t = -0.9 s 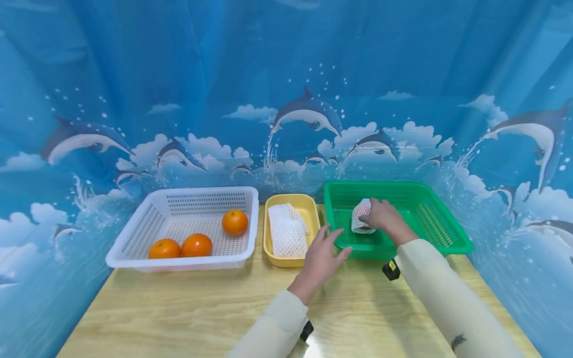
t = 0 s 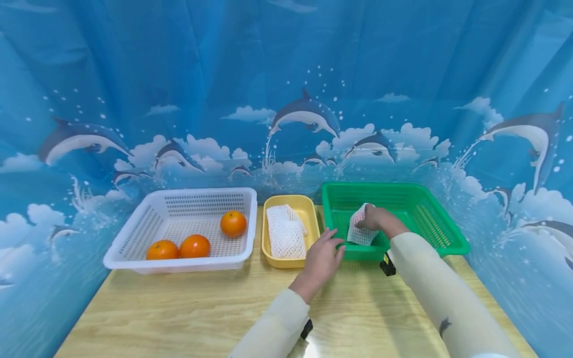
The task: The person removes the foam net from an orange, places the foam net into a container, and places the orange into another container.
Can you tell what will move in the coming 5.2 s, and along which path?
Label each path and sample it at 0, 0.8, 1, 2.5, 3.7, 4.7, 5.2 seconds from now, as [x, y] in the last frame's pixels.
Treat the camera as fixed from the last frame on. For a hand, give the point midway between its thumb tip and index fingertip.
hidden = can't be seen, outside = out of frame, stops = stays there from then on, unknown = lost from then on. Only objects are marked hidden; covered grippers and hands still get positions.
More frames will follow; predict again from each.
orange: [364, 221] [360, 223] [359, 225] [359, 227] [360, 220] [341, 210] [325, 220]
white foam net: [362, 226] [359, 227] [358, 230] [357, 231] [356, 225] [337, 211] [322, 221]
left hand: [345, 244] [344, 246] [344, 246] [346, 250] [344, 241] [324, 210] [315, 214]
right hand: [363, 216] [361, 218] [360, 224] [356, 225] [359, 217] [341, 208] [324, 219]

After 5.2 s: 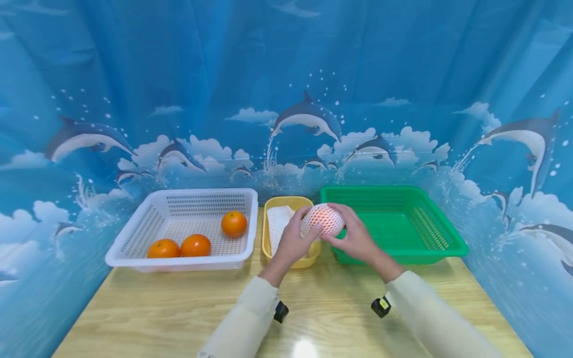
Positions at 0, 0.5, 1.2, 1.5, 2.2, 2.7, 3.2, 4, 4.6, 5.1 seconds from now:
orange: [325, 221] [316, 230] [308, 238] [306, 243] [302, 261] [297, 278] [296, 289] [297, 296] stops
white foam net: [322, 222] [314, 232] [308, 241] [306, 247] [302, 264] [297, 281] [296, 291] [297, 297] stops
left hand: [316, 215] [307, 224] [302, 232] [301, 238] [295, 260] [296, 272] [296, 285] [295, 292] [291, 295] [288, 293]
right hand: [324, 220] [319, 224] [313, 233] [311, 235] [303, 259] [298, 276] [294, 288] [295, 293] stops

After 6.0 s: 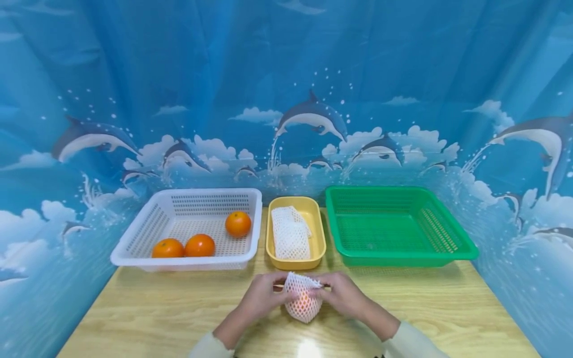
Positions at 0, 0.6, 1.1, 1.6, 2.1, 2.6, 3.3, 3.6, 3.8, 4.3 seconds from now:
left hand: [296, 288] [298, 289] [297, 293] [296, 288] [299, 284] [302, 292] [296, 292] [298, 288] [301, 290] [302, 298]

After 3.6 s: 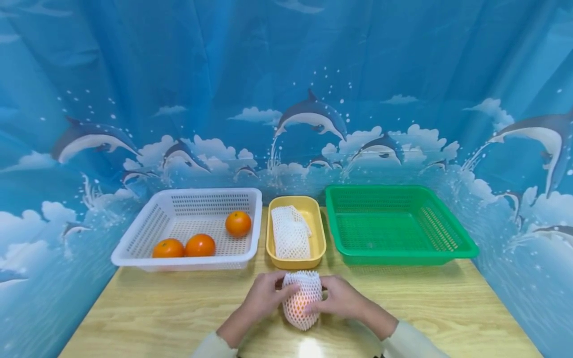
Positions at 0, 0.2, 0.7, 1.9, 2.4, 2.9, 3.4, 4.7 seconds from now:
white foam net: [302, 299] [302, 300] [301, 302] [302, 298] [302, 295] [303, 293] [302, 291] [305, 284]
left hand: [298, 287] [301, 289] [303, 297] [296, 299] [300, 291] [302, 295] [298, 293] [297, 295]

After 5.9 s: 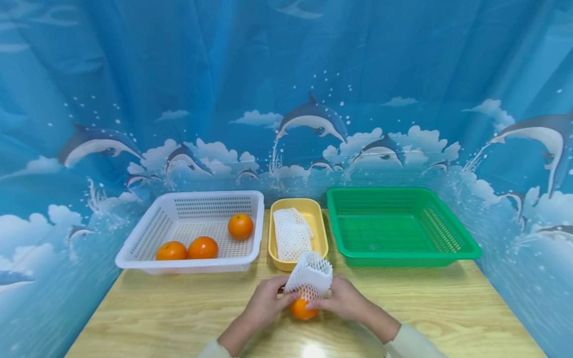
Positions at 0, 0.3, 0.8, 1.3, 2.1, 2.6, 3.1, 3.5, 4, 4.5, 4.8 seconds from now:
white foam net: [309, 275] [309, 275] [311, 274] [314, 272] [302, 239] [296, 232] [296, 233] [298, 231] [301, 231] [301, 229] [302, 223]
right hand: [306, 296] [305, 295] [306, 290] [311, 276] [307, 249] [304, 235] [303, 236] [299, 238] [299, 244] [299, 242] [289, 237]

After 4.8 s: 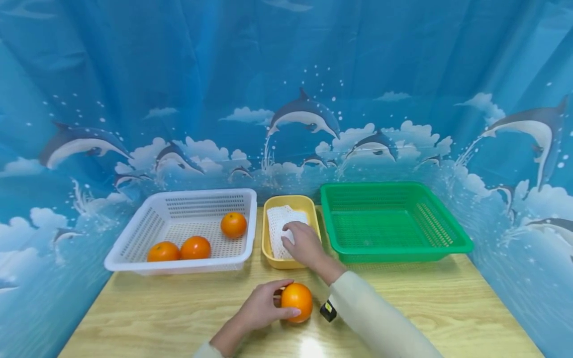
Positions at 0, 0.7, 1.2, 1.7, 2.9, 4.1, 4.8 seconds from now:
orange: [296, 303] [285, 308] [266, 322] [244, 296] [224, 233] [228, 247] [228, 248]
white foam net: [295, 221] [302, 232] stops
left hand: [296, 296] [286, 303] [265, 315] [241, 284] [221, 226] [228, 242] [228, 243]
right hand: [282, 234] [258, 239] [248, 243] [247, 244] unknown

